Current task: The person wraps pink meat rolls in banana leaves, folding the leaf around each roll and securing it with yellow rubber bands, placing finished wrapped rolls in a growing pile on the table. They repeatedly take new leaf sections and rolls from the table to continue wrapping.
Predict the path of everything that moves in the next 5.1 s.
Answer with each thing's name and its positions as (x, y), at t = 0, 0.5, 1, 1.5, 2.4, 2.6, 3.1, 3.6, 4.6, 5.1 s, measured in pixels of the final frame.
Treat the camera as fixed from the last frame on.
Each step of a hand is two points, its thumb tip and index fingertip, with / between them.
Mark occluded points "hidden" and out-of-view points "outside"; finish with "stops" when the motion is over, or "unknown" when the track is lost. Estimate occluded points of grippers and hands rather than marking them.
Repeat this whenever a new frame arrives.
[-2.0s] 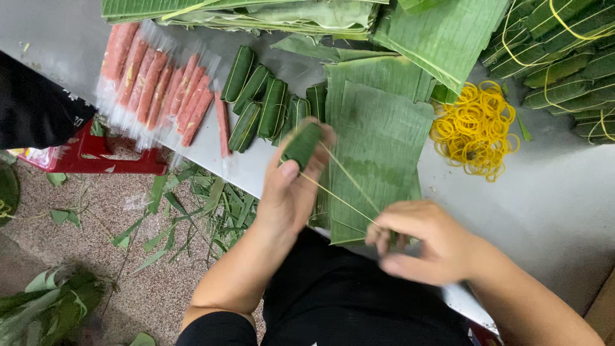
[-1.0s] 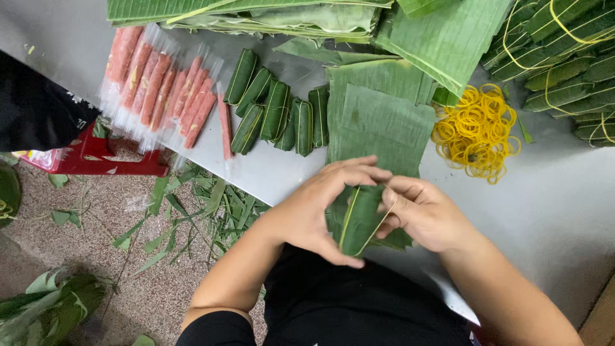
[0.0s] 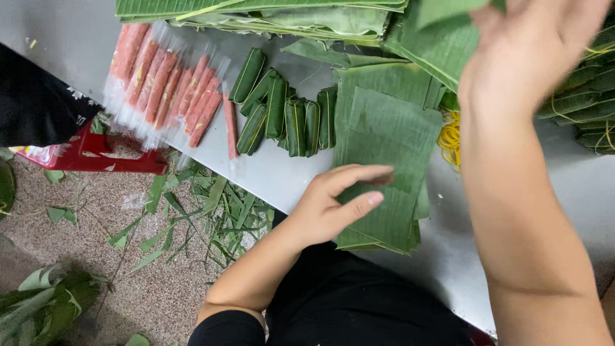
light green banana leaf piece: (450, 10) (355, 87) (398, 108) (334, 157) (367, 217) (370, 235) (390, 182) (385, 172) (385, 170) (385, 166)
pink meat roll: (231, 126) (231, 126) (231, 126) (231, 126) (231, 126) (231, 126) (231, 126) (214, 120) (374, 194) hidden
left hand: (373, 200)/(383, 166) (287, 134)/(320, 88) (328, 142)/(314, 102) (295, 132)/(301, 121) (347, 172)/(371, 176) (378, 205)/(386, 206) (309, 179)/(303, 163) (224, 135)/(206, 118) (354, 217)/(360, 190) (363, 209)/(369, 186)
right hand: outside (404, 178)/(398, 154) (371, 208)/(365, 169) (498, 144)/(484, 172) (371, 266)/(353, 224) (382, 236)/(389, 199) (413, 198)/(410, 178) (361, 218)/(359, 195) (382, 226)/(387, 201) (386, 207)/(387, 187)

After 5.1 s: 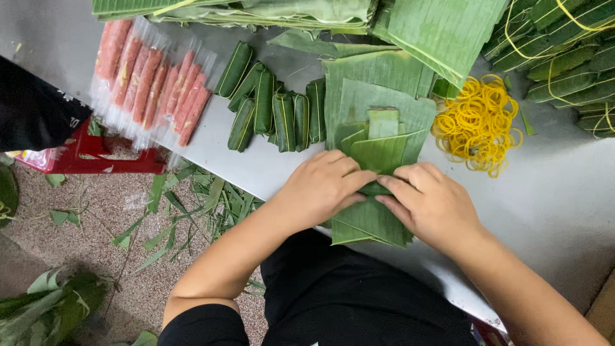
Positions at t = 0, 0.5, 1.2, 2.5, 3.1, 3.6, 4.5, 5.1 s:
dark green banana leaf wrapper: (384, 98) (384, 98) (375, 121) (375, 124) (359, 177) (380, 192) (386, 221) (390, 222)
left hand: (360, 201)/(365, 178) (349, 229)/(356, 209) (370, 176)/(370, 155) (364, 148)/(371, 108) (370, 194)/(365, 153) (363, 232)/(371, 158) (373, 222)/(388, 204) (384, 249)/(390, 181)
right hand: (383, 198)/(384, 179) (385, 182)/(379, 161) (382, 201)/(384, 177) (382, 147)/(384, 115) (372, 220)/(367, 177) (377, 231)/(379, 175) (371, 234)/(374, 205) (402, 189)/(392, 182)

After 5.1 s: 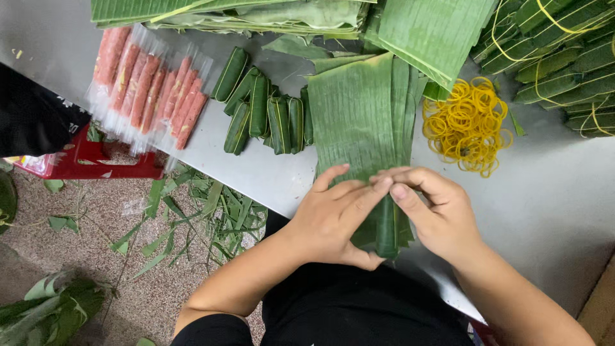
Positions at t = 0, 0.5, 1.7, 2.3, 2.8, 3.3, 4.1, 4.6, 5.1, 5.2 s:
dark green banana leaf wrapper: (386, 223) (369, 206) (366, 187) (364, 202) (377, 221) (320, 195) (210, 164) (213, 126) (255, 114) (256, 138)
stack of banana leaf sheets: (362, 139) (362, 139) (362, 139) (362, 139) (362, 139) (362, 151) (391, 160) (396, 157) stops
bunch of banana-leaf wrapped rolls: (262, 106) (262, 106) (262, 106) (262, 106) (262, 106) (262, 106) (262, 106) (270, 106) (282, 123) (279, 128)
yellow rubber band: hidden hidden (359, 183) (364, 205) (368, 218) (327, 194) (206, 161) (212, 127) hidden hidden
left hand: (380, 251)/(385, 182) (369, 252)/(360, 164) (359, 219)/(376, 153) (384, 239)/(351, 158) (379, 274)/(387, 180) (351, 231)/(314, 161) (248, 161)/(218, 125) (232, 120)/(212, 100) (286, 114)/(262, 71) (286, 152)/(250, 85)
right hand: (398, 190)/(388, 184) (447, 125)/(452, 124) (369, 229)/(378, 224) (392, 206)/(383, 168) (406, 208)/(379, 184) (402, 176)/(421, 135) (358, 174)/(350, 137) (313, 141)/(326, 99) (282, 138)/(308, 86) (285, 171)/(306, 75)

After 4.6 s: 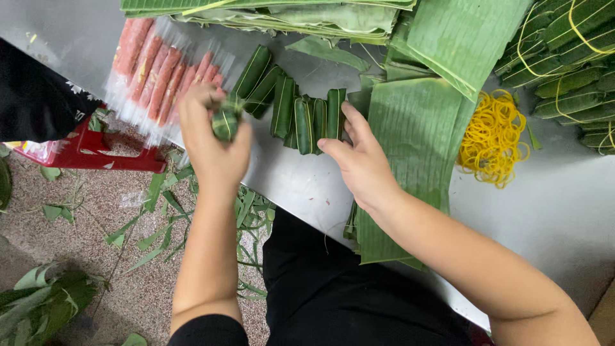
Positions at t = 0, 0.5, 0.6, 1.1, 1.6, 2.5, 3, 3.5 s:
dark green banana leaf wrapper: (226, 122) (268, 113) (269, 137) hidden hidden hidden hidden hidden
bunch of banana-leaf wrapped rolls: (286, 106) (297, 124) (296, 128) (304, 157) (296, 172) (268, 249) (270, 232) (278, 226)
left hand: (244, 117)/(226, 97) (300, 115)/(277, 71) (300, 153)/(265, 83) (340, 204)/(261, 127) (322, 224)/(240, 143) (292, 257)/(233, 230) (302, 249)/(233, 219) (306, 245)/(235, 213)
right hand: (324, 143)/(338, 102) (295, 138)/(321, 88) (297, 171)/(322, 77) (331, 202)/(304, 110) (330, 212)/(293, 133) (295, 233)/(233, 201) (478, 142)/(492, 135) (543, 151)/(545, 147)

